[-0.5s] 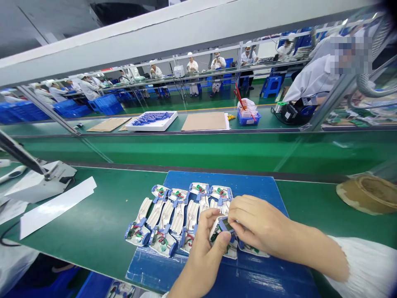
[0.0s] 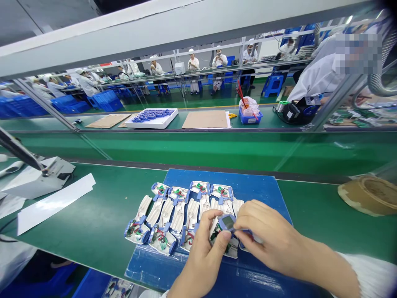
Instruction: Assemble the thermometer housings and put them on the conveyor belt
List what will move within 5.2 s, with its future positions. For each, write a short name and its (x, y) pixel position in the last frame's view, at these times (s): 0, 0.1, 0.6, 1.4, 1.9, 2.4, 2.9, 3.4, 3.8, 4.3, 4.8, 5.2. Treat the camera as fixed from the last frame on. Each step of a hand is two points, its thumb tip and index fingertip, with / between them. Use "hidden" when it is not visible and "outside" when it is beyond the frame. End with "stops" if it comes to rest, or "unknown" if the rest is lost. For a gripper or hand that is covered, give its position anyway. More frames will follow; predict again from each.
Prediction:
white and blue thermometer housing: hidden (225, 225) (218, 223) (223, 228) hidden (215, 223) (213, 202) (269, 154) (256, 160) stops
white and blue thermometer housing: (243, 232) (243, 232) (243, 232) (243, 232) (243, 232) (243, 232) (243, 232) (243, 232) (243, 232) (252, 234) (260, 235) (240, 244)
left hand: (225, 230)/(223, 215) (225, 230)/(222, 216) (224, 232)/(222, 216) (237, 238)/(230, 219) (233, 237)/(230, 219) (231, 237)/(233, 226) (209, 194)/(216, 204) (208, 220)/(212, 218) (207, 223)/(212, 224) (212, 231)/(218, 230) (221, 241)/(227, 238) (246, 265)/(225, 223)
right hand: (240, 229)/(237, 235) (238, 229)/(232, 228) (236, 232)/(231, 233) (240, 237)/(232, 240) (241, 238)/(232, 243) (238, 237)/(229, 242) (234, 210)/(226, 195) (272, 161)/(277, 162) (245, 219)/(234, 221) (251, 216)/(239, 216) (259, 217)/(255, 218) (257, 222)/(252, 221)

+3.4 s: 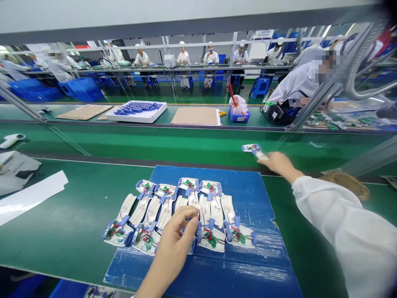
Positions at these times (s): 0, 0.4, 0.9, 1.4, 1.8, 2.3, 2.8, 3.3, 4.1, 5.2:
white and blue thermometer housing: (256, 151) (245, 156) stops
white and blue thermometer housing: (235, 226) (235, 226) (239, 228) (247, 229) (228, 240) (213, 256) (208, 257) (207, 253) (261, 149) (195, 149)
white and blue thermometer housing: (213, 198) (213, 198) (213, 198) (213, 198) (213, 198) (213, 198) (213, 198) (213, 198) (213, 198) (217, 219)
left hand: (196, 217)/(200, 215) (195, 221)/(200, 221) (200, 228)/(206, 228) (209, 238)/(215, 234) (232, 259)/(213, 220) (221, 252)/(224, 232) (221, 253)/(224, 236) (218, 252)/(221, 234) (187, 224)/(193, 222) (217, 220)/(215, 209)
right hand: (258, 159)/(262, 159) (232, 215)/(221, 217) (237, 211)/(226, 212) (245, 212)/(241, 213) (243, 217)/(239, 216) (230, 234)/(217, 238) (225, 246)/(227, 251) (234, 241)/(224, 237) (258, 153)/(264, 156) (238, 224)/(238, 223)

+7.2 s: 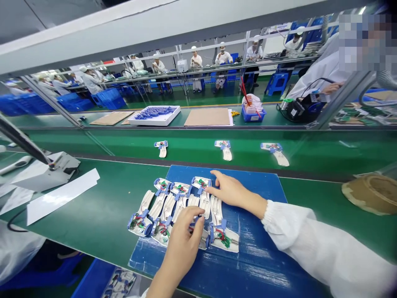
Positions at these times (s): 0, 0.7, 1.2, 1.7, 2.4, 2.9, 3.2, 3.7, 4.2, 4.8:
white and blue thermometer housing: (203, 191) (204, 172) (232, 146) (151, 148) stops
white and blue thermometer housing: (221, 228) (221, 228) (221, 228) (222, 228) (202, 232) (202, 237) (204, 239) (205, 235) (207, 235) (215, 238)
left hand: (201, 217)/(206, 215) (188, 218)/(192, 216) (176, 223)/(181, 220) (181, 226)/(187, 223) (214, 232)/(212, 217) (217, 238)/(214, 221) (219, 244)/(217, 229) (218, 242)/(218, 227) (220, 241)/(219, 227) (226, 246)/(228, 232)
right hand: (206, 188)/(211, 172) (202, 172)/(207, 167) (233, 150)/(233, 144) (230, 209)/(223, 212) (230, 225)/(222, 216) (229, 229)/(217, 229) (228, 234)/(216, 234) (228, 234)/(215, 234) (228, 229)/(219, 231) (230, 225)/(233, 235)

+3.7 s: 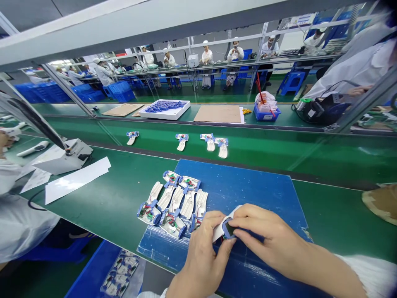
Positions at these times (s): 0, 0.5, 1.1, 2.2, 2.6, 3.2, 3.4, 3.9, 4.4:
white and blue thermometer housing: (226, 227) (229, 227) (235, 231) (227, 224) (228, 225) (229, 229) (228, 228) (229, 220) (281, 146)
left hand: (227, 237)/(228, 223) (229, 237)/(230, 222) (235, 242)/(238, 228) (228, 228)/(225, 217) (223, 229)/(224, 218) (228, 234)/(231, 225) (232, 232)/(231, 226) (214, 203)/(214, 214) (187, 206)/(190, 201)
right hand: (239, 230)/(227, 229) (239, 225)/(230, 226) (240, 221)/(243, 232) (241, 233)/(233, 230) (242, 228)/(232, 229) (241, 233)/(233, 234) (239, 232)/(232, 237) (247, 227)/(237, 211) (284, 153)/(291, 158)

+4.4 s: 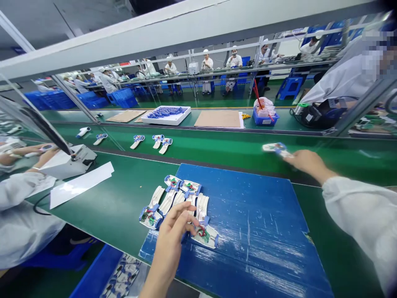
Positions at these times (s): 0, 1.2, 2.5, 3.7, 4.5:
white and blue thermometer housing: (279, 150) (266, 153) stops
white and blue thermometer housing: (203, 225) (214, 226) (219, 233) (219, 235) (215, 230)
left hand: (188, 210)/(190, 205) (213, 226)/(210, 215) (219, 239)/(221, 222) (222, 242)/(226, 226) (206, 222)/(215, 217)
right hand: (283, 157)/(290, 161) (233, 229)/(229, 225) (232, 236)/(218, 228) (225, 224)/(228, 232) (230, 231)/(221, 230)

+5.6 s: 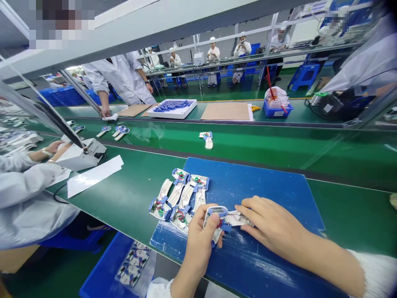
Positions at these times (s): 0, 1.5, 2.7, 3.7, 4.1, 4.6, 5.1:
white and blue thermometer housing: (222, 220) (229, 140) stops
white and blue thermometer housing: (200, 190) (238, 219) (235, 225) (240, 231) (240, 230) (236, 228) (234, 221)
left hand: (219, 212)/(221, 209) (217, 206)/(213, 191) (240, 230)/(240, 222) (244, 239)/(243, 231) (244, 237)/(241, 234) (242, 233)/(241, 226) (239, 232)/(236, 211)
right hand: (243, 224)/(235, 210) (237, 233)/(234, 225) (248, 228)/(235, 221) (243, 220)/(251, 231) (254, 222)/(257, 234) (255, 231)/(259, 245) (252, 225)/(245, 226)

